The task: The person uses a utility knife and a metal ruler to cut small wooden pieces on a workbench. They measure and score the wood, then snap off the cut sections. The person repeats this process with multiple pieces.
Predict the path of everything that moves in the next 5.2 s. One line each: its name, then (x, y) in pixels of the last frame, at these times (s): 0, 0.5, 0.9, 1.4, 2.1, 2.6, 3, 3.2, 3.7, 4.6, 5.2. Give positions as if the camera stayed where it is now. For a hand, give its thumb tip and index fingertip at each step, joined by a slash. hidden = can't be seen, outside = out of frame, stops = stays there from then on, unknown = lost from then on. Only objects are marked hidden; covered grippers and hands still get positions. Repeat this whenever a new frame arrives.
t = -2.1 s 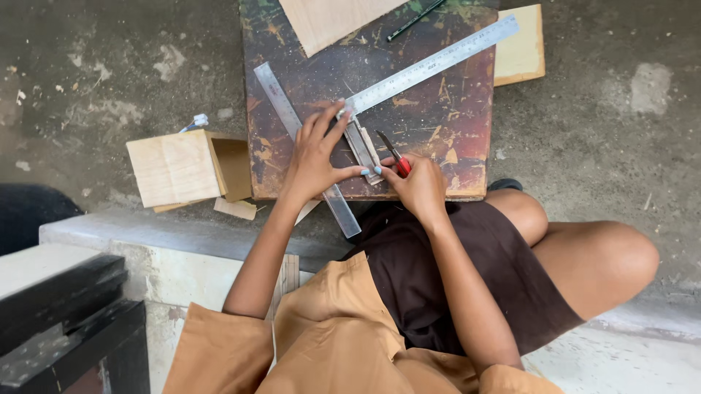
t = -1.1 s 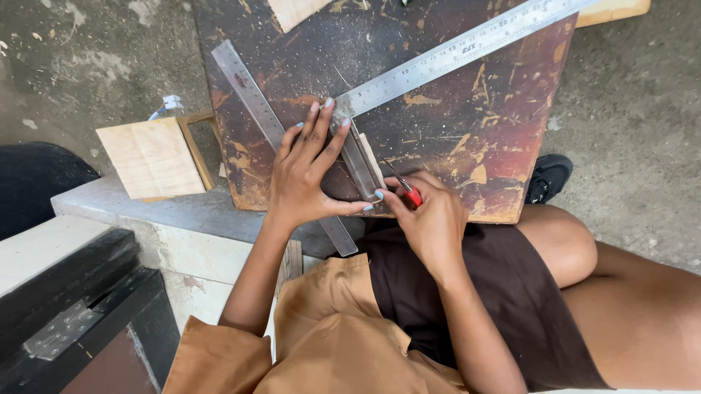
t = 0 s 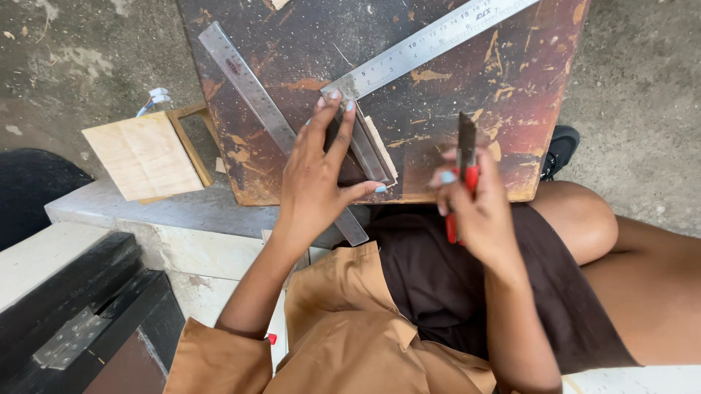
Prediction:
red utility knife: (463, 177) (428, 191) (428, 190) (434, 181) (393, 174) (430, 207) (417, 184) (402, 176) (392, 174) (392, 177) (415, 217)
L-shaped metal try square: (405, 58) (398, 58) (399, 58) (399, 60) (407, 59) (407, 62) (408, 59) (405, 60) (401, 62) (394, 67) (404, 65)
right hand: (449, 179)/(448, 155) (390, 187)/(397, 172) (394, 186)/(398, 171) (418, 194)/(427, 157) (390, 186)/(397, 180) (418, 215)/(444, 173) (424, 218)/(432, 183) (411, 211)/(415, 185) (395, 217)/(400, 186) (396, 225)/(397, 186) (415, 264)/(421, 223)

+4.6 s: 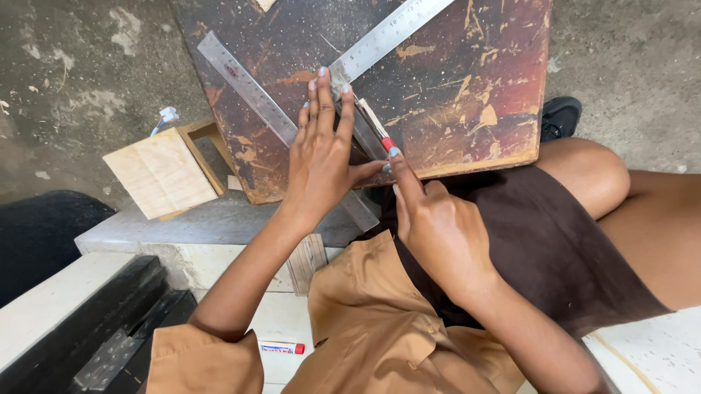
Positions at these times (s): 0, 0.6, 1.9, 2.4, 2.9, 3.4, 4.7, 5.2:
red utility knife: (390, 147) (418, 183) (385, 143) (397, 163) (402, 166) (404, 163) (408, 165) (399, 166)
L-shaped metal try square: (378, 44) (386, 39) (390, 31) (403, 44) (405, 47) (394, 51) (389, 56) (386, 59)
left hand: (381, 167)/(346, 91) (383, 169)/(348, 91) (385, 163)/(345, 89) (391, 178)/(353, 92) (387, 175)/(359, 96) (389, 177)/(363, 108) (392, 179)/(366, 112) (391, 176)/(363, 114)
right hand: (401, 193)/(396, 154) (425, 230)/(424, 188) (393, 187)/(392, 156) (407, 209)/(402, 174) (406, 211)/(407, 175) (414, 207)/(412, 174) (418, 204)/(418, 172) (408, 214)/(406, 175)

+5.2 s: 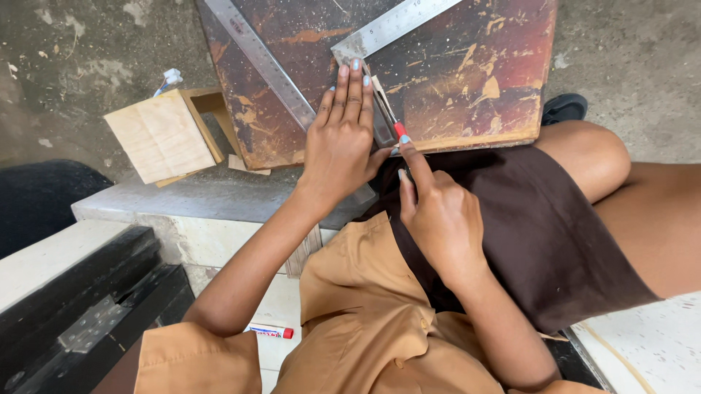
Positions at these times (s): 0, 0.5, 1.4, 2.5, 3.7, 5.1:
red utility knife: (401, 134) (402, 146) (439, 184) (400, 143) (452, 154) (407, 155)
L-shaped metal try square: (394, 24) (391, 29) (400, 26) (402, 23) (416, 16) (414, 29)
right hand: (406, 184)/(408, 144) (409, 191)/(411, 156) (440, 219)/(445, 194) (404, 186)/(399, 157) (451, 191)/(458, 162) (407, 196)/(405, 171)

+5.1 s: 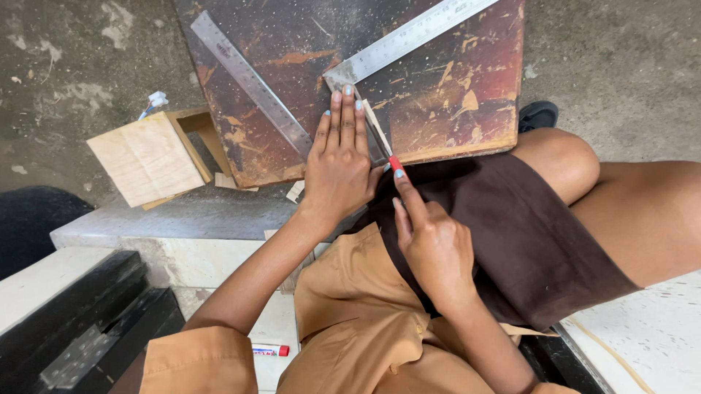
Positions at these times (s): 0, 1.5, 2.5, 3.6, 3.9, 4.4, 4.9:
red utility knife: (395, 165) (448, 125) (463, 56) stops
L-shaped metal try square: (394, 46) (403, 42) outside stops
narrow plywood strip: (377, 128) (377, 128) (365, 134) (447, 172) (452, 171) (459, 164) (458, 173)
left hand: (383, 170)/(358, 106) (381, 170)/(360, 106) (376, 167)/(355, 128) (423, 172)/(416, 213) (428, 165)/(417, 207) (436, 174)/(433, 186) (443, 181)/(427, 211)
right hand: (397, 204)/(394, 180) (445, 166)/(444, 144) (375, 137)/(379, 117) (468, 171)/(443, 198) (478, 169)/(448, 193) (456, 181)/(454, 196) (474, 188)/(452, 213)

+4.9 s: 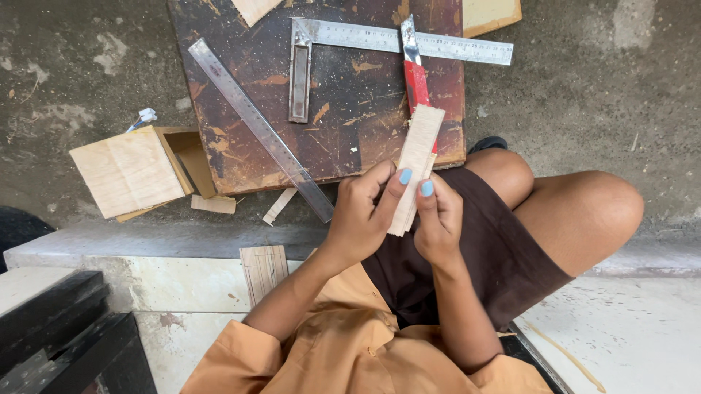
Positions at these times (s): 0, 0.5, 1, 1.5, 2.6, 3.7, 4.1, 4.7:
red utility knife: (416, 83) (416, 83) (416, 83) (416, 83) (416, 83) (425, 88) (413, 111) (416, 116)
L-shaped metal try square: (370, 37) (370, 37) (370, 37) (370, 37) (370, 37) (373, 40) (384, 56) (408, 78)
narrow plywood strip: (415, 170) (413, 163) (396, 152) (382, 142) (406, 151) (365, 145) stops
left hand: (402, 172)/(391, 201) (372, 178)/(391, 154) (397, 145)/(402, 140) (386, 136)/(400, 120) (403, 155)/(404, 160) (313, 110)/(287, 85) (337, 126)/(320, 120) (358, 153)/(350, 154)
right hand: (429, 184)/(413, 209) (430, 170)/(411, 185) (409, 158)/(409, 150) (400, 146)/(411, 158) (414, 157)/(427, 177) (425, 124)/(434, 93) (400, 138)/(408, 126) (397, 139)/(398, 128)

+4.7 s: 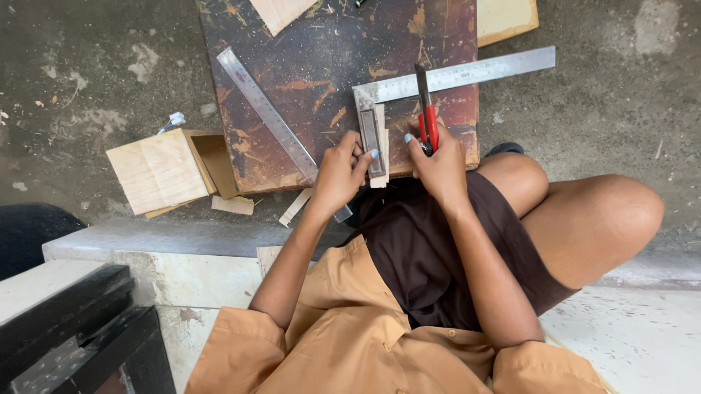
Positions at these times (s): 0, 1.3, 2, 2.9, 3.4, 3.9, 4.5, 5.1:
red utility knife: (428, 117) (404, 96) (398, 94) (396, 117) stops
L-shaped metal try square: (422, 82) (424, 88) (415, 71) (423, 69) (421, 60) (423, 65) stops
left hand: (371, 153)/(363, 154) (368, 158)/(361, 157) (366, 151)/(358, 152) (376, 160)/(363, 86) (371, 149)/(356, 80) (377, 156)/(360, 86) (382, 180)/(369, 94) (383, 180)/(369, 93)
right hand: (410, 140)/(411, 129) (387, 116)/(383, 104) (387, 117)/(383, 105) (385, 140)/(388, 134) stops

